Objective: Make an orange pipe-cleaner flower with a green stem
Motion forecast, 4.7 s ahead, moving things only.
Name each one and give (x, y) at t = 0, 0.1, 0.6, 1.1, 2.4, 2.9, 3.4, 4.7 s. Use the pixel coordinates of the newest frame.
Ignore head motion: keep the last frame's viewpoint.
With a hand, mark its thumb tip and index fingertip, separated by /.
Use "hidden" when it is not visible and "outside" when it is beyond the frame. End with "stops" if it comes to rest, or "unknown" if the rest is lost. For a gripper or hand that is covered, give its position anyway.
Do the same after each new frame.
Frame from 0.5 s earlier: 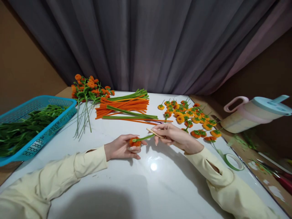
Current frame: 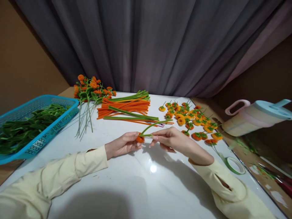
orange pipe-cleaner flower with green stem: (141, 138) (142, 140) (141, 139) (140, 137) (142, 144) (140, 147) (143, 142) (137, 133)
thin wooden stick: (151, 136) (151, 140) (152, 141) (151, 139) (150, 146) hidden hidden (149, 133)
left hand: (140, 135)/(143, 136) (141, 137)/(144, 138) (141, 135)/(142, 136) (140, 132)/(142, 135) (142, 140)/(143, 141) (143, 137)/(144, 144) (144, 140)/(149, 141) (138, 129)/(142, 130)
right hand: (151, 138)/(147, 140) (148, 138)/(146, 145) (149, 141)/(144, 144) (149, 139)/(145, 144) (150, 146)/(146, 153) (153, 152)/(142, 153) (154, 146)/(144, 147) (153, 134)/(149, 132)

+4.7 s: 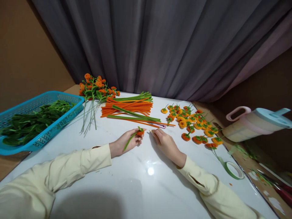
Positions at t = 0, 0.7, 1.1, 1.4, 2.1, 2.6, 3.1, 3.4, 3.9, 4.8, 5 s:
orange pipe-cleaner flower with green stem: (140, 133) (142, 139) (144, 144) (145, 142) (147, 147) (147, 148) (147, 146) stops
thin wooden stick: (151, 133) (162, 132) (162, 132) (162, 132) (162, 132) (162, 132) (162, 132) (162, 132) (162, 132) hidden hidden
left hand: (141, 129)/(145, 130) (146, 135)/(143, 141) (147, 141)/(143, 145) (148, 138)/(141, 142) (148, 143)/(147, 145) (148, 145)/(148, 141) (148, 144)/(147, 142) (148, 144)/(147, 142) (144, 150)/(153, 152) (151, 142)/(152, 150) (150, 143)/(150, 151)
right hand: (155, 134)/(151, 133) (150, 145)/(145, 141) (150, 145)/(145, 143) (149, 144)/(147, 144) (152, 146)/(148, 145) (154, 149)/(147, 146) (156, 147)/(148, 143) (153, 147)/(149, 144) (157, 147)/(156, 153) (149, 144)/(150, 152) (149, 145)/(150, 151)

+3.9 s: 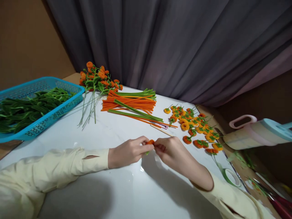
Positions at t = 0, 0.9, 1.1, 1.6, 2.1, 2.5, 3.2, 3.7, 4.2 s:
orange pipe-cleaner flower with green stem: (151, 144) (151, 143) (151, 145) (149, 150) (151, 150) (152, 149) (154, 153) (155, 152) (153, 148)
left hand: (145, 150)/(155, 153) (154, 143)/(154, 151) (153, 144)/(152, 152) (156, 146)/(155, 151) (159, 146)/(155, 150) (158, 148)/(154, 146) (157, 149)/(155, 148) (156, 151)/(153, 147) (155, 149)/(149, 142)
right hand: (159, 148)/(158, 154) (152, 145)/(152, 153) (152, 146)/(151, 152) (159, 157)/(152, 149) (157, 156)/(152, 148) (159, 155)/(152, 146) (158, 149)/(157, 152) (159, 150)/(156, 150) (155, 154)/(159, 162)

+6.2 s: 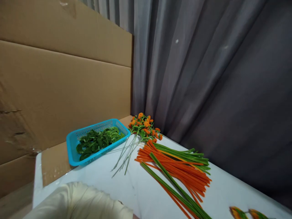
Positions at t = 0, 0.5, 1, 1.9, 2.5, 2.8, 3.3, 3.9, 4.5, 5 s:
orange pipe-cleaner flower with green stem: hidden hidden outside outside outside outside outside outside outside (188, 210)

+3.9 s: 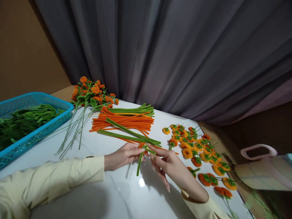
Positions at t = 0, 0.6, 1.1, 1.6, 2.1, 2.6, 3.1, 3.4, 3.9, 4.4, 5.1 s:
orange pipe-cleaner flower with green stem: (144, 149) (143, 148) (138, 142) (146, 170) (149, 178) (147, 169) (148, 170) (151, 168) (156, 156) (156, 156) (154, 158)
thin wooden stick: (183, 192) (160, 170) (147, 158) (157, 171) (195, 193) stops
left hand: (145, 150)/(149, 152) (144, 146)/(147, 152) (142, 143)/(143, 144) (145, 165)/(148, 175) (147, 172)/(148, 175) (150, 172)/(147, 174) (149, 174)/(149, 177) (149, 169)/(150, 163) (150, 152)/(153, 156) (152, 151)/(152, 155) (156, 153)/(153, 155)
right hand: (149, 155)/(143, 156) (153, 164)/(143, 146) (149, 158)/(147, 146) (167, 179)/(159, 171) (166, 197)/(154, 184) (159, 188)/(152, 180) (159, 185)/(150, 180) (157, 172)/(154, 178) (162, 172)/(154, 162) (159, 162)/(155, 164) (157, 159)/(154, 163)

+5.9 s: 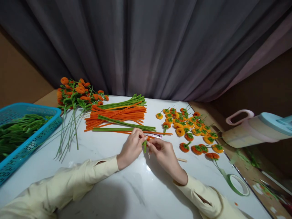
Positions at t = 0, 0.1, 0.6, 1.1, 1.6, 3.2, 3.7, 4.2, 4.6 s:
orange pipe-cleaner flower with green stem: (146, 142) (146, 142) (143, 148) (145, 148) (146, 145) (146, 143) (143, 145) (146, 143) (146, 143)
left hand: (144, 136)/(144, 139) (144, 136)/(143, 140) (146, 142)/(143, 146) (149, 142)/(147, 146) (148, 144)/(147, 150) (147, 144)/(143, 144) (143, 140)/(142, 146) (145, 140)/(145, 143) (144, 139)/(144, 143)
right hand: (148, 141)/(147, 146) (147, 142)/(146, 146) (146, 147)/(145, 153) (150, 149)/(147, 152) (149, 145)/(150, 152) unknown

